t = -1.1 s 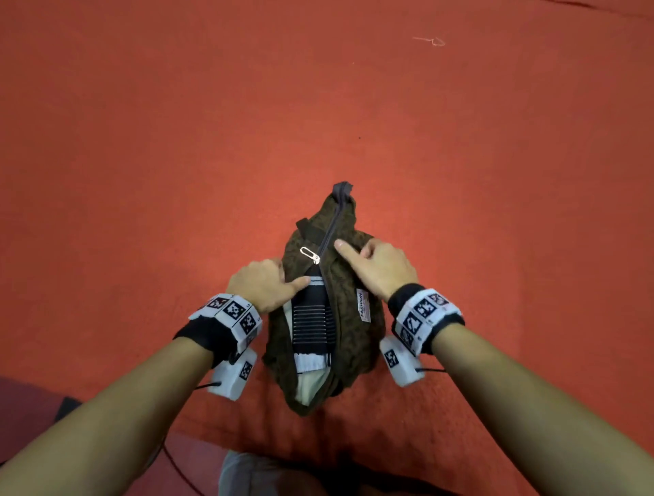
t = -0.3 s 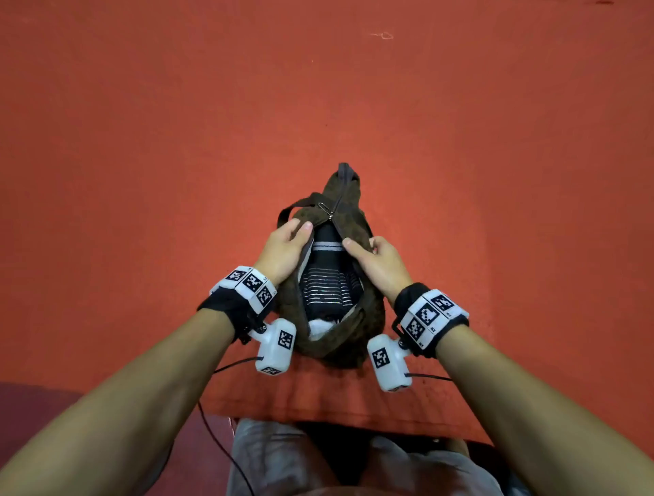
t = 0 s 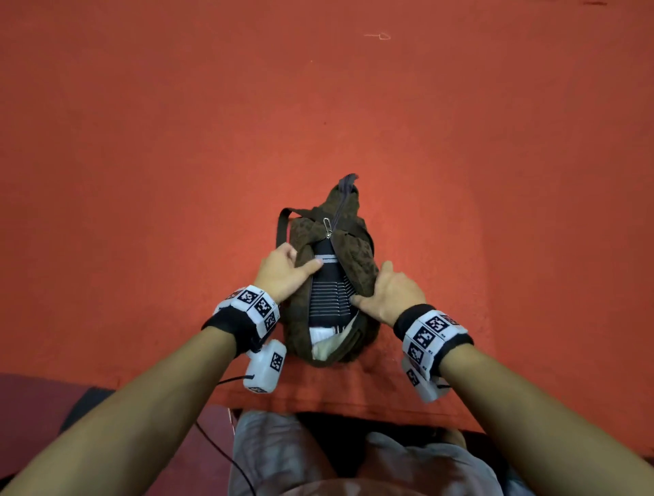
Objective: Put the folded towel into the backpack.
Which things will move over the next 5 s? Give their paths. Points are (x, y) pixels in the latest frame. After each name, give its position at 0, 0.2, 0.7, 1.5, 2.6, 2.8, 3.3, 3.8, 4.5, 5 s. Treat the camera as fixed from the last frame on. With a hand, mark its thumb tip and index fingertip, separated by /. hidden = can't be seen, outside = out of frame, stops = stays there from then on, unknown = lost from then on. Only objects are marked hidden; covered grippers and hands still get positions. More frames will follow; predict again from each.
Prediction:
olive camouflage backpack: (329, 278) (327, 282) (327, 282) (330, 288) (331, 276) (329, 278) (330, 277) (328, 277) (327, 278) (338, 259)
left hand: (321, 260)/(299, 268) (311, 313)/(291, 302) (336, 293)/(321, 296) (324, 226)/(312, 234) (323, 239)/(309, 250) (330, 261)/(313, 278) (323, 275)/(307, 288) (317, 275)/(305, 291) (327, 256)/(305, 273) (332, 230)/(319, 241)
right hand: (354, 301)/(380, 286) (355, 313)/(369, 317) (334, 259)/(343, 273) (324, 235)/(324, 221) (326, 300)/(335, 298) (324, 296)/(329, 295) (321, 336)/(326, 332) (313, 320)/(323, 325) (326, 260)/(338, 262) (340, 232)/(357, 230)

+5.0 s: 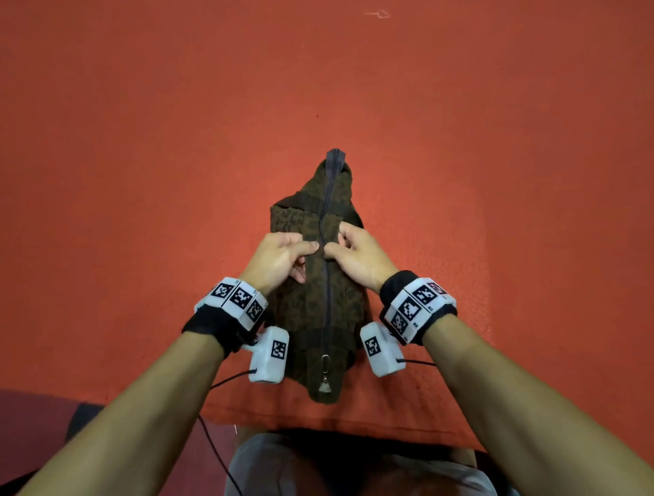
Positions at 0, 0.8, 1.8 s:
olive camouflage backpack: (321, 278) (548, 209) outside
left hand: (316, 244)/(300, 258) (542, 182)/(537, 196) outside
right hand: (322, 249)/(340, 247) (570, 183)/(588, 174) outside

